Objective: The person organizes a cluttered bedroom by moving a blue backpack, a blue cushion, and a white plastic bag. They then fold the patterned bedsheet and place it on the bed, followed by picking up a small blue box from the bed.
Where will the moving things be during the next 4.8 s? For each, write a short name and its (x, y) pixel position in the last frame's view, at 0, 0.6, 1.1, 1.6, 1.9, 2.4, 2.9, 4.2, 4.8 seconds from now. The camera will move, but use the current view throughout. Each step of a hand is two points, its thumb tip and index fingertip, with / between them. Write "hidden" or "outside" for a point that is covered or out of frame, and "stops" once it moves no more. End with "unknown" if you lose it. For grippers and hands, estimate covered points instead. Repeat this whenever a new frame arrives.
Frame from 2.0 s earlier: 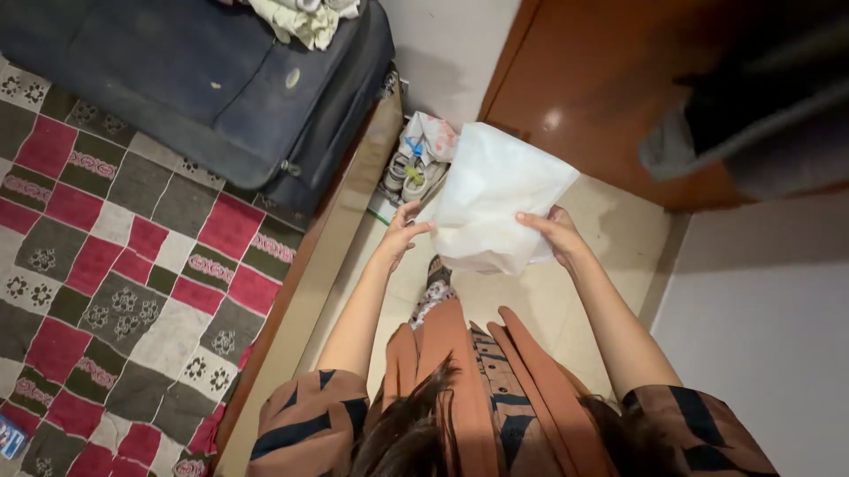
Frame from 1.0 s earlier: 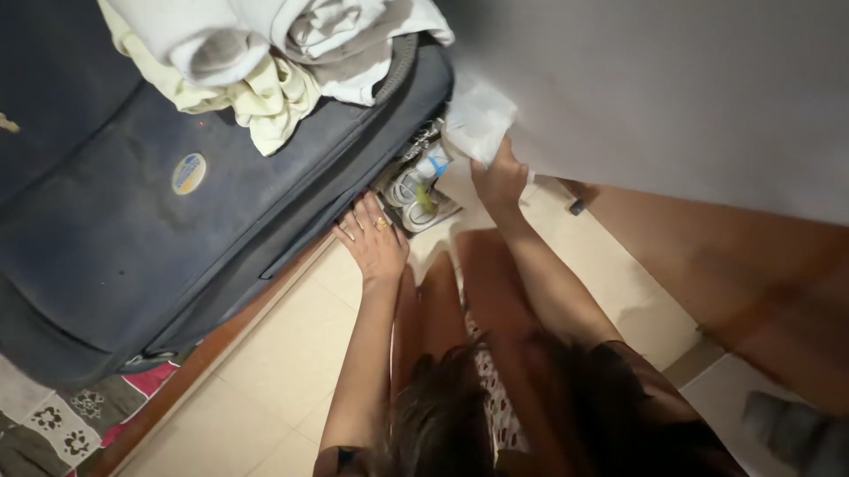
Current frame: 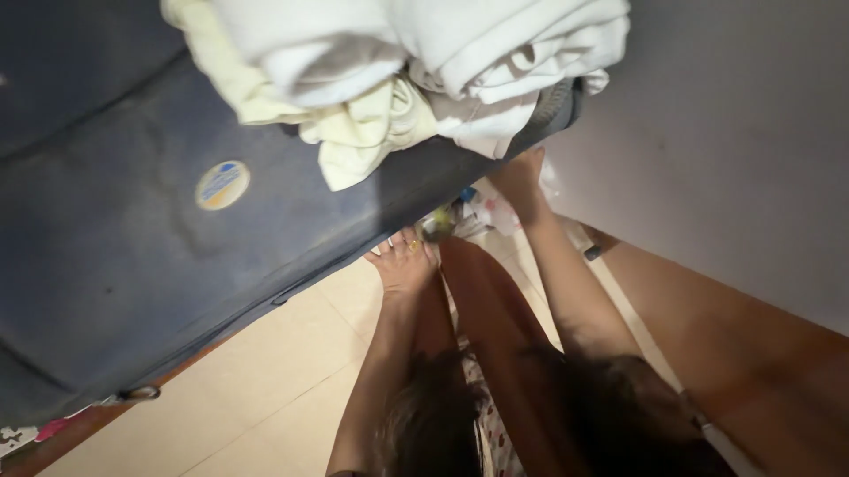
white plastic bag: (547, 179) (527, 159) (527, 159) hidden hidden hidden hidden hidden hidden
patterned checkered bedsheet: (20, 437) (20, 437) (20, 437) (20, 437) (20, 437) (20, 437) (20, 437) outside outside
left hand: (429, 232)/(410, 202) (306, 325)/(263, 312) (196, 278)/(164, 254) (180, 327)/(116, 277) (196, 324)/(134, 277) (203, 327)/(156, 286) (185, 326)/(170, 288) (27, 474)/(18, 466) outside
right hand: (479, 146)/(489, 117) (387, 331)/(377, 318) (186, 294)/(185, 240) (191, 288)/(207, 185) (212, 289)/(231, 189) (209, 301)/(234, 200) (214, 298)/(230, 201) (57, 466)/(35, 433) (84, 393)/(64, 389)

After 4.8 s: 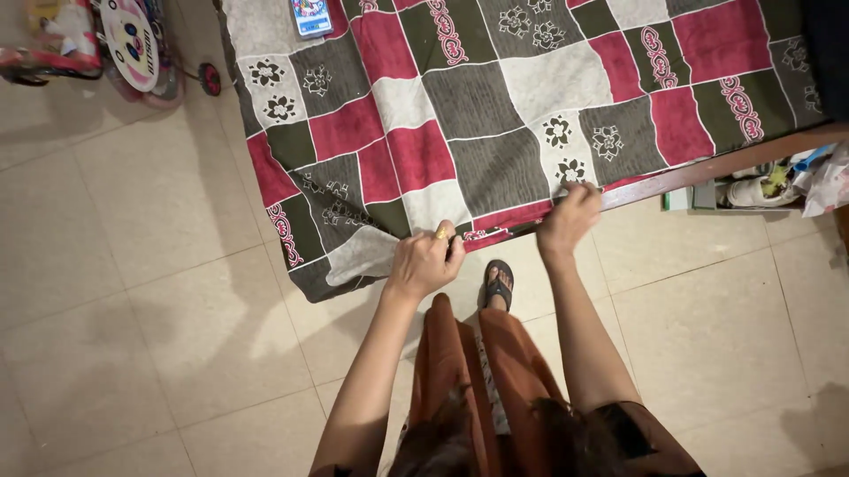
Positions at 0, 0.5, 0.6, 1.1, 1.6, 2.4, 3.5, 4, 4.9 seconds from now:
patterned checkered bedsheet: (497, 106) (506, 98) (505, 98) (518, 106) (501, 115) (473, 120) (500, 121) (505, 139) (493, 116)
left hand: (458, 237)/(449, 235) (435, 252)/(436, 240) (429, 260)/(437, 245) (404, 262)/(408, 253) (331, 298)/(323, 279) (317, 303)/(321, 297) (311, 323)/(315, 320) (311, 329)/(313, 324) (380, 261)/(303, 247)
right hand: (566, 196)/(568, 182) (590, 212)/(588, 216) (589, 222)/(589, 227) (575, 243)/(571, 246) (468, 272)/(472, 236) (420, 284)/(418, 269) (418, 304)/(412, 295) (508, 283)/(502, 277) (424, 255)/(411, 247)

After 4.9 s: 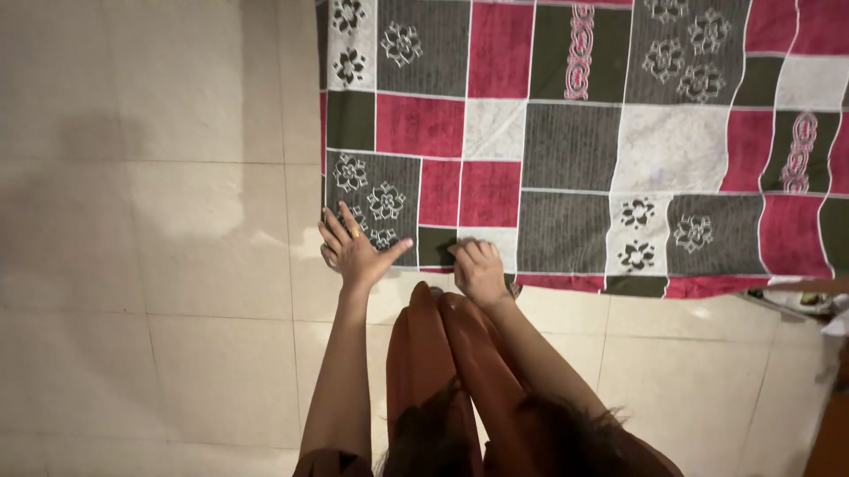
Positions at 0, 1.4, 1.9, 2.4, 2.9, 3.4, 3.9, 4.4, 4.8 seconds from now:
patterned checkered bedsheet: (584, 139) (529, 167) (510, 179) (499, 165) (497, 163) (470, 160) (464, 165) (461, 138) (479, 129)
left hand: (411, 244)/(338, 203) (361, 246)/(357, 229) (348, 238)/(326, 212) (353, 235)/(327, 200) (343, 225)/(344, 217) (421, 213)/(430, 210) (456, 189)/(482, 190) (459, 176)/(491, 177) (463, 164)/(501, 160)
right hand: (460, 257)/(451, 245) (451, 266)/(458, 259) (441, 274)/(445, 271) (462, 267)/(432, 236) (464, 244)/(440, 219) (458, 278)/(441, 275) (607, 301)/(584, 271) (602, 256)/(592, 226) (662, 260)/(663, 242)

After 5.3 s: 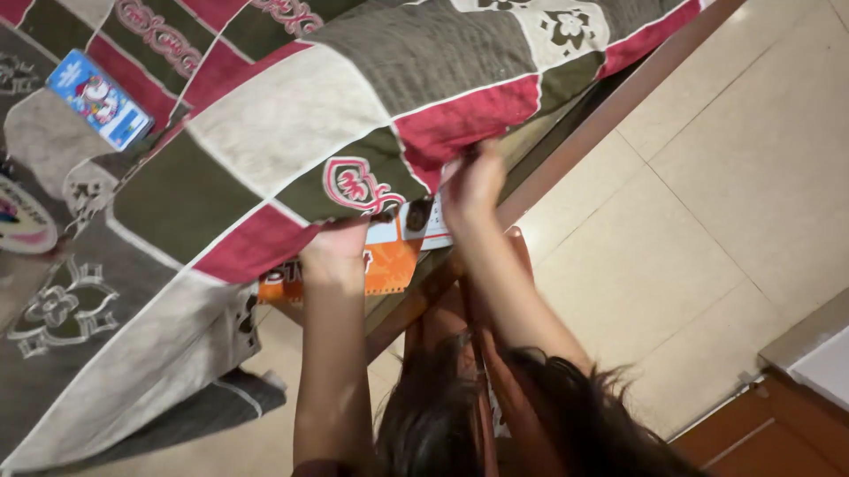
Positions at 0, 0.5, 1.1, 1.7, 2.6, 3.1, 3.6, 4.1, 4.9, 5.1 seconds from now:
patterned checkered bedsheet: (292, 146) (320, 157) (363, 147) (380, 137) (327, 104) (342, 61) (331, 62) (287, 121) (259, 109) (239, 107)
left hand: (285, 171)/(312, 144) (330, 258)/(323, 239) (267, 308)/(287, 297) (265, 308)/(283, 298) (214, 292)/(240, 283) (209, 285)/(230, 274) (139, 254)/(165, 250) (147, 281)/(170, 300) (161, 305)/(180, 315) (173, 308)/(184, 319)
right hand: (483, 125)/(470, 100) (408, 178)/(397, 163) (436, 186)/(427, 188) (399, 298)/(427, 244) (352, 325)/(378, 220) (357, 329)/(386, 224) (361, 331)/(390, 228) (379, 325)/(403, 226) (114, 278)/(143, 259) (123, 246)/(112, 217)

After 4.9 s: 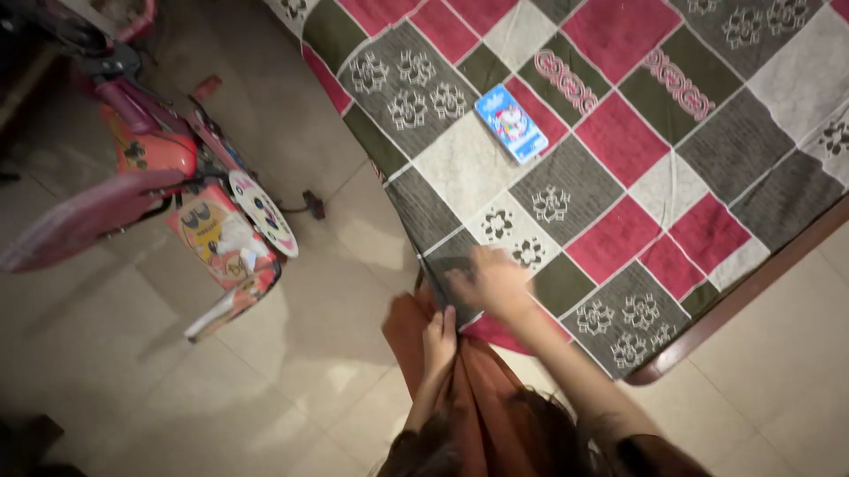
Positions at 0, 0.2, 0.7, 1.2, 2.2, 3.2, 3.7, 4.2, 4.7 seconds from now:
patterned checkered bedsheet: (597, 146) (578, 145) (562, 136) (538, 142) (485, 131) (484, 143) (470, 140) stops
left hand: (451, 308)/(453, 321) (452, 313)/(453, 325) (373, 174)/(403, 178) (379, 186)/(387, 199) (396, 190)/(397, 194) (419, 168)/(454, 172) (334, 123)/(353, 120) (348, 116)/(372, 126) (423, 270)/(419, 263)
right hand: (455, 276)/(478, 261) (430, 253)/(433, 227) (428, 263)/(433, 254) (424, 274)/(427, 263) (491, 302)/(486, 293) (535, 333)/(532, 296) (542, 342)/(535, 300) (541, 322)/(538, 287) (526, 358)/(526, 347)

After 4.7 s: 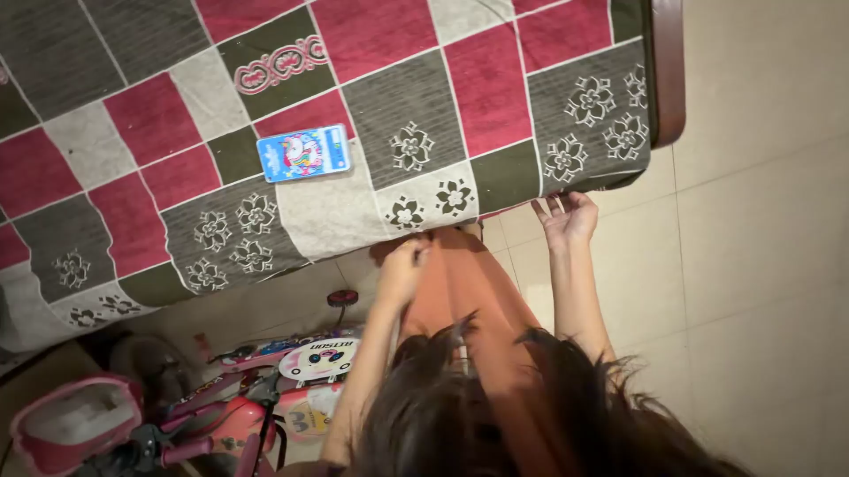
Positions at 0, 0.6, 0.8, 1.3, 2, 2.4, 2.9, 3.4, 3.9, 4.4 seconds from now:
patterned checkered bedsheet: (318, 139) (315, 118) (315, 116) (330, 115) (342, 116) (308, 117) (308, 117) (312, 119) (297, 84) (278, 47)
left hand: (427, 257)/(420, 254) (505, 224)/(510, 212) (507, 228)/(508, 206) (527, 214)/(524, 190) (547, 218)/(553, 221) (417, 204)/(374, 177) (291, 269)/(270, 280) (264, 254)/(274, 252) (230, 257)/(231, 256) (215, 270)/(227, 249)
right hand: (575, 194)/(565, 185) (586, 193)/(586, 192) (583, 189)/(586, 182) (641, 178)/(600, 160) (643, 156)/(617, 145) (541, 165)/(579, 141) (336, 157)/(321, 108) (333, 146)/(324, 98) stops

